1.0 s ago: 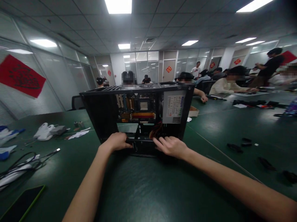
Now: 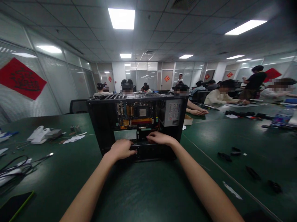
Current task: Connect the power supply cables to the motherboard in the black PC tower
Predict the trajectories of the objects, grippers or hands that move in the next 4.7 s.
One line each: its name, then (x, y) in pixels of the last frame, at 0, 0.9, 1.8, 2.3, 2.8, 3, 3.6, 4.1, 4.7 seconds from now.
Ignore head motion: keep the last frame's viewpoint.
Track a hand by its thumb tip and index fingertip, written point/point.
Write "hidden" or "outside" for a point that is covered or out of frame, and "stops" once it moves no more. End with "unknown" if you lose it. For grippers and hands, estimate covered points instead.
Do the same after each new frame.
multicolored main power cable with black connector: (151, 131) hidden hidden hidden (151, 137) (148, 135) (140, 130) (157, 130) (161, 130)
yellow, red and black power cable bundle: (156, 131) (150, 132) (173, 160) stops
left hand: (136, 151)/(131, 148) (137, 151)/(133, 147) (137, 151)/(133, 147) (137, 151)/(132, 148) (137, 150)/(132, 147) (137, 150)/(133, 147) (140, 130)/(143, 125) (158, 134)/(160, 138) (154, 139)/(155, 140)
right hand: (146, 137)/(147, 141) (152, 118)/(150, 116) (145, 137)/(143, 139) (149, 141)/(149, 143) (148, 133)/(148, 137) (145, 127)/(145, 132) (147, 134)/(149, 141) (158, 130)/(162, 135) (166, 122)/(166, 131)

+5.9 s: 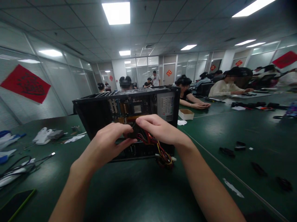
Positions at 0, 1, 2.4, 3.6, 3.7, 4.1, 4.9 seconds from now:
multicolored main power cable with black connector: (138, 132) (134, 138) (134, 133) (133, 136) (133, 136) (133, 136) (136, 135)
left hand: (133, 140)/(132, 133) (138, 148)/(136, 126) (136, 145)/(134, 124) (139, 149)/(135, 127) stops
right hand: (136, 120)/(143, 131) (128, 135)/(128, 139) (134, 143)/(127, 132) (137, 146)/(121, 127) (136, 147)/(121, 127) (136, 146)/(121, 129) (138, 146)/(122, 123)

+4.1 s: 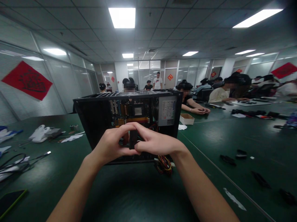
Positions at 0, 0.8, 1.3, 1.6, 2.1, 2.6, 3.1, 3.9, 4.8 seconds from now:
multicolored main power cable with black connector: (134, 139) (137, 138) (140, 137) (140, 136) (140, 136) (141, 137) (138, 138) (136, 135) (135, 135)
left hand: (138, 151)/(136, 128) (140, 153)/(137, 130) (144, 151)/(141, 130) (143, 147)/(140, 129) (143, 147)/(140, 128) (145, 150)/(143, 129) (145, 150)/(142, 130) (142, 145)/(137, 128) (140, 143)/(137, 126)
right hand: (136, 150)/(122, 130) (138, 150)/(123, 124) (138, 145)/(129, 121) (140, 145)/(130, 122) (140, 144)/(129, 122) (140, 145)/(129, 122) (138, 146)/(128, 123) (141, 141)/(133, 123) (139, 141)/(126, 126)

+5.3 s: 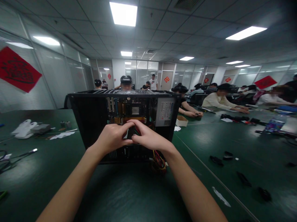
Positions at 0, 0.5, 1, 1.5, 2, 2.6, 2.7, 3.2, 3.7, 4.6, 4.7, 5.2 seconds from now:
left hand: (135, 141)/(133, 124) (131, 136)/(130, 123) (129, 137)/(128, 125) (126, 136)/(127, 124) (125, 134)/(127, 124) (130, 122)/(134, 118) (131, 123)/(135, 119) (130, 129)/(132, 128) (131, 129)/(134, 127) (131, 129)/(133, 128) stops
right hand: (133, 138)/(125, 123) (130, 134)/(127, 122) (128, 137)/(131, 139) (127, 133)/(128, 137) (135, 130)/(128, 123) (137, 121)/(135, 119) (138, 122)/(136, 121) (143, 129)/(143, 127) (140, 131)/(141, 129) stops

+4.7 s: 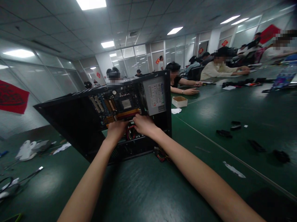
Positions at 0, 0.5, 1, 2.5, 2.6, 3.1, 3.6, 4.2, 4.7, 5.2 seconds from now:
left hand: (126, 125)/(129, 123) (126, 125)/(128, 124) (127, 123)/(128, 129) (129, 125)/(129, 129) (129, 125)/(128, 128) (129, 123)/(127, 127) (131, 123)/(128, 127) (131, 122)/(129, 125) (131, 125)/(131, 131) (131, 124)/(131, 128)

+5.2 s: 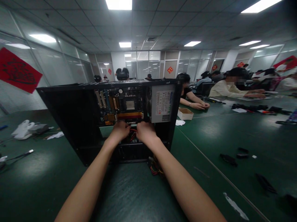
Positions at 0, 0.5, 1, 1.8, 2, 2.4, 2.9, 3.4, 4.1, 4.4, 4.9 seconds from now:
left hand: (130, 127)/(130, 130) (131, 127)/(130, 131) (130, 126)/(129, 130) (130, 127)/(128, 131) (130, 127)/(128, 131) (131, 127)/(128, 134) (128, 128)/(126, 133) (128, 126)/(125, 131) (127, 125)/(126, 127) (129, 121)/(123, 133) (131, 134)/(127, 138)
right hand: (138, 132)/(139, 130) (137, 131)/(138, 129) (137, 130)/(138, 129) (136, 130)/(138, 129) (136, 130)/(137, 128) (138, 131)/(138, 129) (137, 131)/(137, 129) (136, 130)/(137, 129) (136, 128)/(135, 128) (134, 124)/(132, 124) (139, 129)/(136, 128)

